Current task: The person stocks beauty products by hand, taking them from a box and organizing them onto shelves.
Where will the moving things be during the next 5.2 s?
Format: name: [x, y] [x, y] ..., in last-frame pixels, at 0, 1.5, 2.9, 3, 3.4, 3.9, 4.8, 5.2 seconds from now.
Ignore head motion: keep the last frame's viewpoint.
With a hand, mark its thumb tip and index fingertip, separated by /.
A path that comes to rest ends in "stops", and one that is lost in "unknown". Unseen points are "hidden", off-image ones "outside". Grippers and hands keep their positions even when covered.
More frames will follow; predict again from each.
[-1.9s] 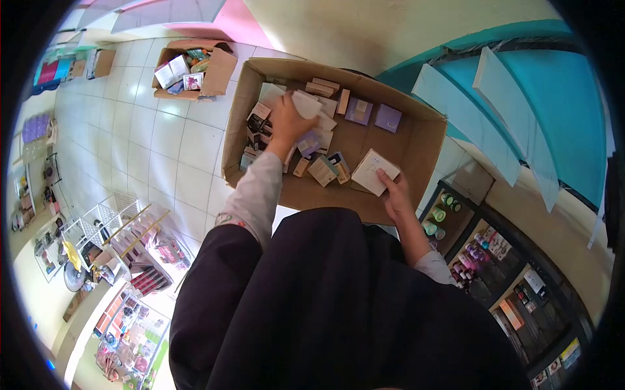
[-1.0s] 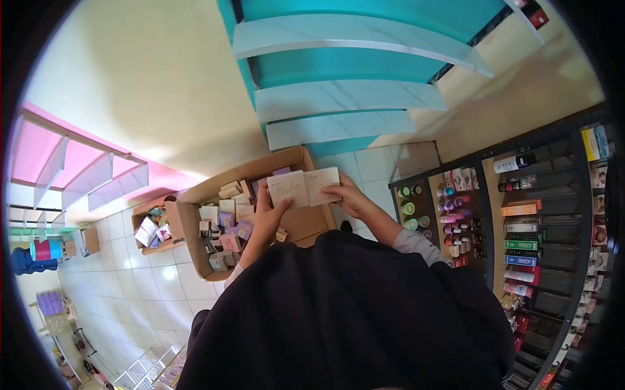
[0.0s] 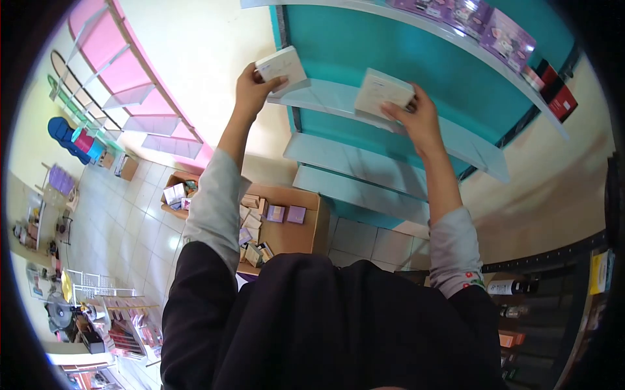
white square box with script lettering: [384, 96] [314, 78] hidden hidden hidden hidden hidden hidden
pale pink and white box: hidden hidden [214, 195] [213, 192] [233, 206] stops
pink patterned box: [226, 237] [226, 237] [226, 237] [226, 237] [226, 237] [226, 236] [269, 250] [268, 249]
left hand: [283, 80]/[271, 68] [287, 86]/[284, 67] [230, 217]/[220, 203] [232, 216]/[222, 203] [257, 236]/[251, 217] [227, 241]/[217, 225] [264, 256]/[261, 239] [248, 241]/[240, 227]
right hand: [384, 105]/[394, 85] [315, 90]/[330, 64] [258, 236]/[262, 232] [257, 235]/[261, 231] [254, 236]/[257, 232] [256, 239]/[259, 236] [264, 256]/[266, 252] [266, 258]/[269, 254]

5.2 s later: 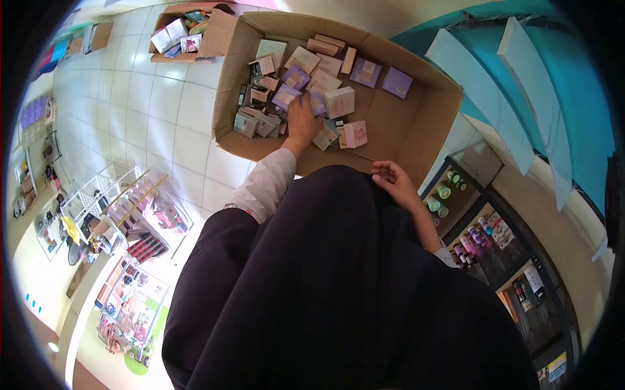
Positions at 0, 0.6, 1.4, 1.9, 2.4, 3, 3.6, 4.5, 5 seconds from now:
cream square box: hidden hidden hidden hidden hidden hidden hidden [348, 131] [369, 146]
purple and peach box: [315, 102] [355, 113] stops
purple and peach box: [286, 97] [286, 97] [286, 97] [286, 97] [302, 97] [309, 97] stops
small grey box: [245, 124] [245, 124] [321, 132] [314, 125] stops
small pink and black box: hidden hidden hidden hidden [283, 104] [302, 114] stops
small pink and black box: [267, 83] [267, 83] [267, 83] [267, 83] [267, 83] [264, 85] [288, 87] stops
left hand: [320, 116]/[308, 92] [338, 130]/[336, 108] [327, 141]/[316, 122] [277, 103]/[268, 89] [306, 112]/[307, 100] [273, 101]/[252, 89] [277, 102]/[264, 85] [333, 147]/[342, 135] [285, 73]/[254, 65]

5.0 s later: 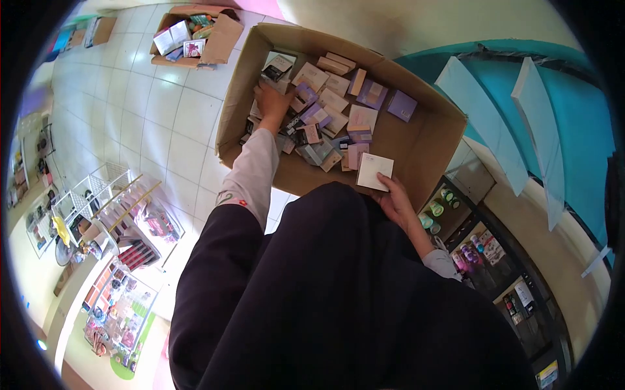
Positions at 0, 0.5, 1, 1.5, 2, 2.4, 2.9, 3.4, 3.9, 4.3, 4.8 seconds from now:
cream square box: [375, 172] [395, 173] [531, 243] [593, 289] [602, 260] hidden hidden hidden hidden hidden hidden
cream square box: [274, 89] [286, 110] [404, 181] [486, 235] [492, 249] [516, 268] [580, 301] [593, 279] stops
left hand: [293, 90]/[261, 79] [302, 113]/[272, 100] [402, 175]/[396, 148] [485, 243]/[491, 216] [494, 259]/[502, 236] [513, 282]/[528, 257] [553, 320]/[573, 310] [538, 293]/[555, 274] [529, 281]/[546, 264] [505, 265]/[514, 242] [372, 187]/[357, 166]
right hand: [380, 175]/[376, 169] [401, 178]/[401, 164] [532, 262]/[543, 234] [591, 295]/[594, 290] unknown

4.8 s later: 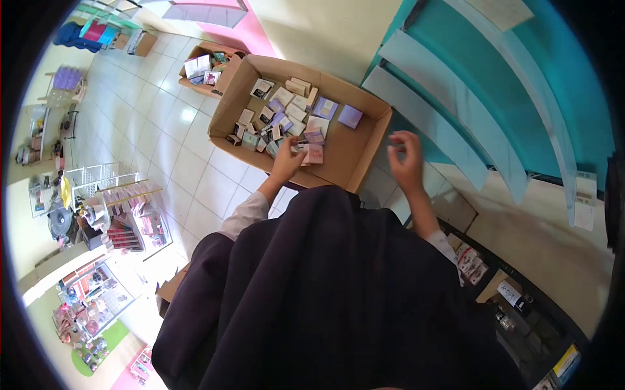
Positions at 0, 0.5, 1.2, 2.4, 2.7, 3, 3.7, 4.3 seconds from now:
purple and peach box: [325, 108] [325, 108] [324, 112] [258, 135] [275, 120] [338, 112] [574, 116] [567, 91]
purple and peach box: [350, 116] [350, 116] [350, 116] [345, 109] [348, 112] [416, 124] [589, 165] [579, 135]
left hand: [305, 152]/[295, 138] [268, 150]/[264, 140] [277, 140]/[276, 130] [256, 137]/[251, 132] [268, 121]/[271, 114] [327, 116]/[330, 99] [567, 125]/[565, 83] [562, 102]/[563, 72]
right hand: [392, 146]/[394, 137] [333, 114]/[334, 106] [328, 115]/[331, 103] [340, 108]/[349, 110] [370, 106]/[345, 106] [428, 134]/[418, 113] [585, 173]/[596, 171] [578, 145]/[588, 132]

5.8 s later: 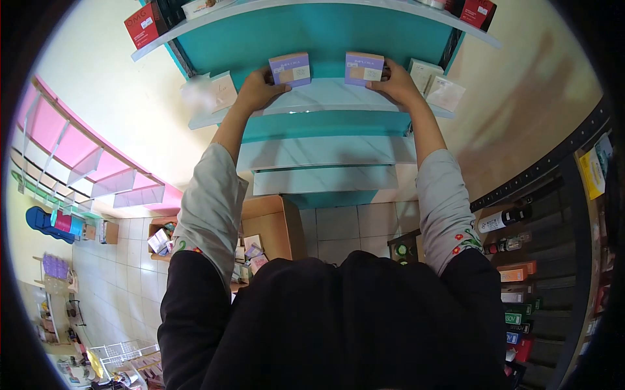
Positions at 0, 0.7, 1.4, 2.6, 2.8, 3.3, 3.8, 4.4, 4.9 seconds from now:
purple and peach box: [290, 70] [278, 72] stops
purple and peach box: [364, 69] [379, 71] [383, 71] [379, 74] stops
purple and peach box: hidden hidden hidden hidden hidden hidden hidden [228, 231] [224, 209]
left hand: [286, 88]/[278, 72] [274, 88]/[265, 78] [273, 88]/[262, 81] [269, 91]/[252, 70] [250, 114]/[239, 89] [197, 268]/[190, 262] [217, 262]/[213, 258] [213, 256]/[207, 248] [222, 222]/[227, 215]
right hand: [367, 85]/[374, 64] [383, 85]/[394, 67] [388, 85]/[400, 70] [384, 96]/[404, 70] [338, 125]/[349, 99] [244, 240]/[241, 235] [254, 240]/[250, 231] [229, 229]/[231, 226] [223, 199]/[225, 192]

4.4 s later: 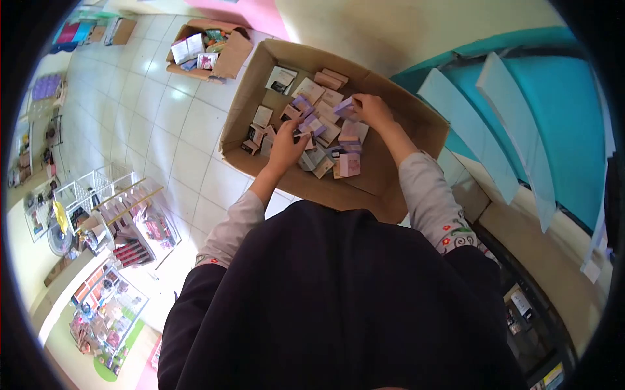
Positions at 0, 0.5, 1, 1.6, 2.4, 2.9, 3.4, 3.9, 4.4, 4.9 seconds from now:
purple and peach box: [346, 107] [476, 176] hidden hidden hidden hidden hidden hidden hidden hidden
purple and peach box: [351, 147] [351, 147] [351, 147] [351, 147] [351, 147] [351, 147] [350, 142] [374, 126] [491, 185] [581, 283]
purple and peach box: [312, 125] [312, 125] [312, 125] [312, 125] [312, 125] [312, 125] [314, 124] [321, 127] [367, 150] [458, 202]
left hand: [308, 137]/[302, 118] [461, 199]/[462, 177] [513, 251]/[528, 225] [501, 246]/[514, 218] [346, 150]/[336, 134] [313, 151]/[305, 141] [316, 133]/[300, 119] [324, 133]/[311, 118] [367, 157]/[363, 142] [461, 208]/[456, 192]
right hand: [353, 107]/[354, 103] [504, 184]/[499, 156] unknown

